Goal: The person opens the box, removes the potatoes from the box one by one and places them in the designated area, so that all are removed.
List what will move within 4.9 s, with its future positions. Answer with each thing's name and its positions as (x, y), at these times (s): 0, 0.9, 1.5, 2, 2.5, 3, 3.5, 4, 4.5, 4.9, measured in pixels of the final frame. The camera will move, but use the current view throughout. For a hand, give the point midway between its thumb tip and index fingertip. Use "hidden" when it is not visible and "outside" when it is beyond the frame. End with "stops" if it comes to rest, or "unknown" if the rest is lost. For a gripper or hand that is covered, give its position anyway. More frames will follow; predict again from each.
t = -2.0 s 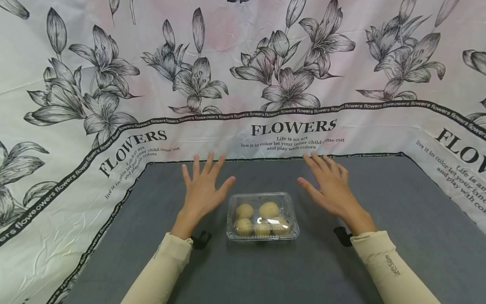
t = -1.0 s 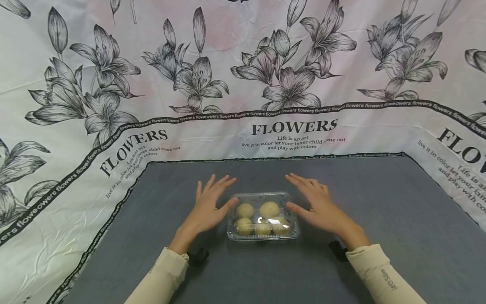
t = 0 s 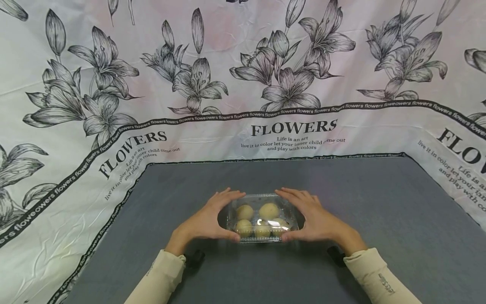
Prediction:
clear plastic clamshell box: (263, 219) (264, 215) (264, 209) (264, 206) stops
small yellow potato: (279, 227) (281, 223) (281, 218) (280, 215) stops
larger yellow potato: (269, 212) (270, 209) (271, 203) (270, 200) stops
right hand: (281, 213) (282, 210) (284, 204) (285, 200) (286, 205) stops

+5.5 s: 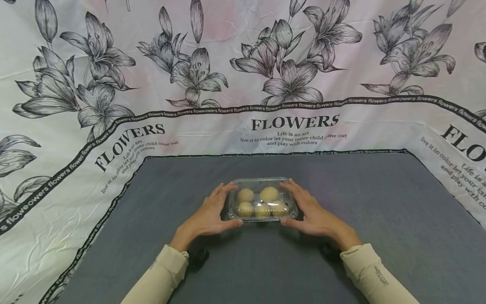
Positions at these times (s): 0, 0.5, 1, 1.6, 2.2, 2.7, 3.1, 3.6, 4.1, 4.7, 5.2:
right hand: (283, 201) (282, 201) (285, 201) (286, 200) (285, 199) (285, 197) (286, 193) (286, 187) (286, 182) (287, 178) (287, 173)

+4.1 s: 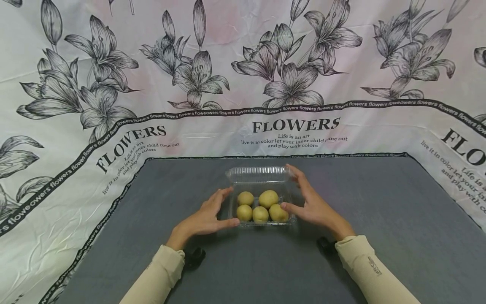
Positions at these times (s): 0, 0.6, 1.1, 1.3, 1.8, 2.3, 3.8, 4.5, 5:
right hand: (287, 184) (288, 180) (288, 175) (288, 172) (288, 169) (287, 168) (290, 173) (280, 198) (278, 205)

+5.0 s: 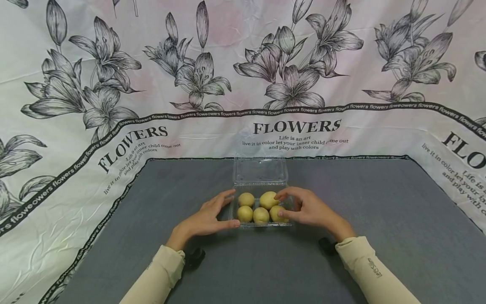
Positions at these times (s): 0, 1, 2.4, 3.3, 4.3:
small yellow potato: (279, 214) (278, 213) (278, 213) (279, 202) (291, 195)
right hand: (279, 206) (276, 211) (275, 212) (279, 201) (292, 192)

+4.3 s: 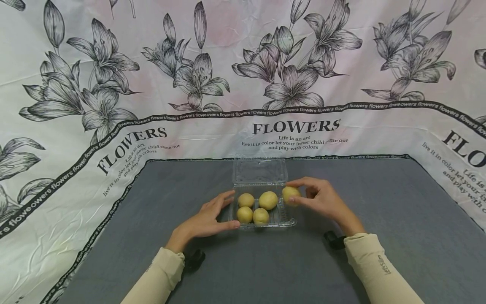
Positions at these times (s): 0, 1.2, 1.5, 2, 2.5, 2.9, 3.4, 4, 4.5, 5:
small yellow potato: (291, 195) (305, 185) (306, 185) (307, 189) (308, 194) stops
right hand: (292, 192) (306, 182) (307, 182) (307, 184) (308, 189) stops

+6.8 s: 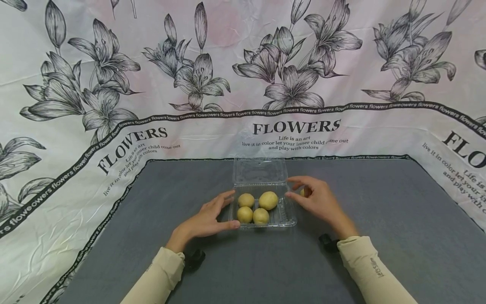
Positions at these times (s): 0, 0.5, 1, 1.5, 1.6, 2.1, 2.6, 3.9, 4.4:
right hand: (290, 187) (279, 196) (270, 206) (268, 206) (270, 204) (272, 200) (270, 199) (267, 201) (268, 202)

